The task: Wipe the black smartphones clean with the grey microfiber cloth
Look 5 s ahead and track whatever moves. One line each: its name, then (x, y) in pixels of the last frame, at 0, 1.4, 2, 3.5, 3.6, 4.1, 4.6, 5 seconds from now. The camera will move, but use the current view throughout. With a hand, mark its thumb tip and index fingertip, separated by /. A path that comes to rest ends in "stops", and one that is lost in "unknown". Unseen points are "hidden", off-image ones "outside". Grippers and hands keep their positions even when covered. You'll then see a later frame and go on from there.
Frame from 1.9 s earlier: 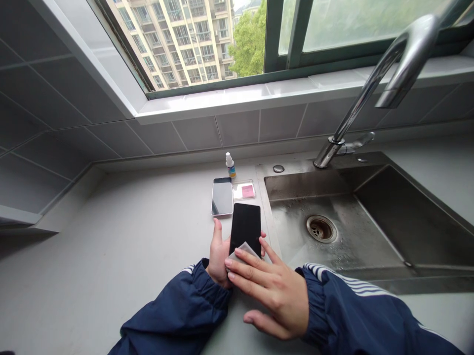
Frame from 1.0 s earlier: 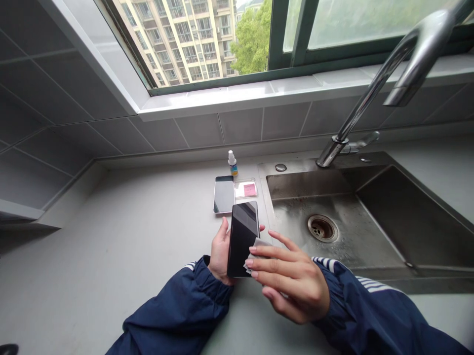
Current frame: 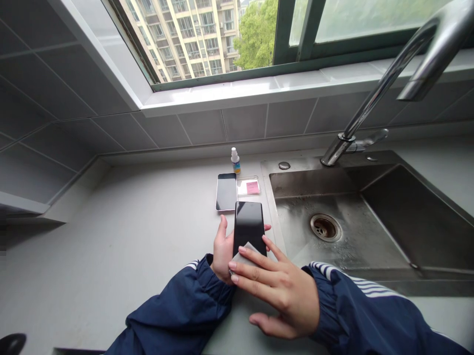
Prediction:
black smartphone: (249, 235) (264, 251) (259, 237) (265, 256) (264, 256) (256, 232) (253, 238) (259, 251)
grey microfiber cloth: (244, 256) (274, 216) (250, 250) (273, 220) (271, 223) (249, 251) (264, 247) (279, 214)
left hand: (228, 216)/(269, 228) (256, 230)/(281, 235) (234, 218)/(271, 224) (252, 227)/(278, 224) (250, 226)/(278, 224) (230, 217)/(268, 219) (243, 219)/(273, 227) (247, 224)/(279, 240)
right hand: (257, 313)/(235, 279) (271, 246)/(266, 214) (266, 294)/(242, 262) (272, 255)/(270, 214) (269, 260)/(265, 218) (256, 317)/(242, 257) (277, 304)/(254, 258) (285, 251)/(274, 217)

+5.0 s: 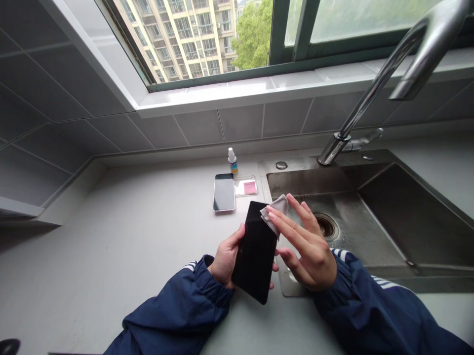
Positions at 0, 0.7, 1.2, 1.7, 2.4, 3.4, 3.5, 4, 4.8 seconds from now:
black smartphone: (256, 250) (244, 228) (260, 248) (246, 232) (260, 256) (259, 255) (259, 255) (248, 232) (253, 243)
grey microfiber cloth: (275, 213) (245, 254) (273, 209) (245, 255) (269, 214) (272, 216) (273, 214) (248, 251) (271, 210)
left hand: (244, 223)/(276, 239) (225, 215)/(254, 213) (237, 222)/(266, 218) (224, 214)/(260, 219) (243, 222)/(272, 222) (241, 221)/(270, 220) (241, 222)/(271, 222) (227, 214)/(261, 216) (231, 217)/(264, 217)
right hand: (281, 250)/(270, 216) (254, 303)/(235, 270) (264, 252)/(260, 215) (256, 316)/(238, 271) (264, 249)/(258, 218) (266, 246)/(259, 218) (267, 245)/(261, 215) (254, 300)/(240, 266) (270, 241)/(264, 214)

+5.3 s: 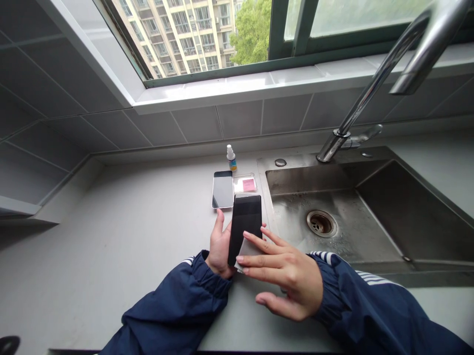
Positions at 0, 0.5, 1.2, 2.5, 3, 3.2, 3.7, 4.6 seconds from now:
black smartphone: (245, 229) (253, 242) (253, 234) (253, 237) (257, 250) (257, 252) (253, 240) (255, 252)
grey microfiber cloth: (248, 252) (268, 211) (250, 241) (245, 260) (265, 217) (266, 218) (248, 242) (266, 224)
left hand: (225, 211)/(255, 210) (234, 216)/(262, 214) (231, 214)/(262, 215) (225, 212)/(267, 220) (233, 216)/(267, 216) (235, 217)/(272, 220) (231, 213)/(267, 219) (237, 216)/(274, 224)
right hand: (260, 295)/(241, 271) (265, 240)/(259, 212) (256, 279)/(241, 252) (260, 323)/(234, 283) (261, 252)/(252, 223) (264, 246)/(257, 216) (254, 299)/(240, 254) (270, 258)/(255, 227)

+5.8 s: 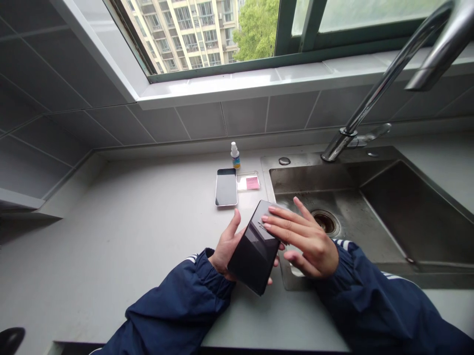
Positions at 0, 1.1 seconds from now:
grey microfiber cloth: (273, 221) (260, 240)
right hand: (286, 260)/(265, 227) (275, 291)/(254, 253)

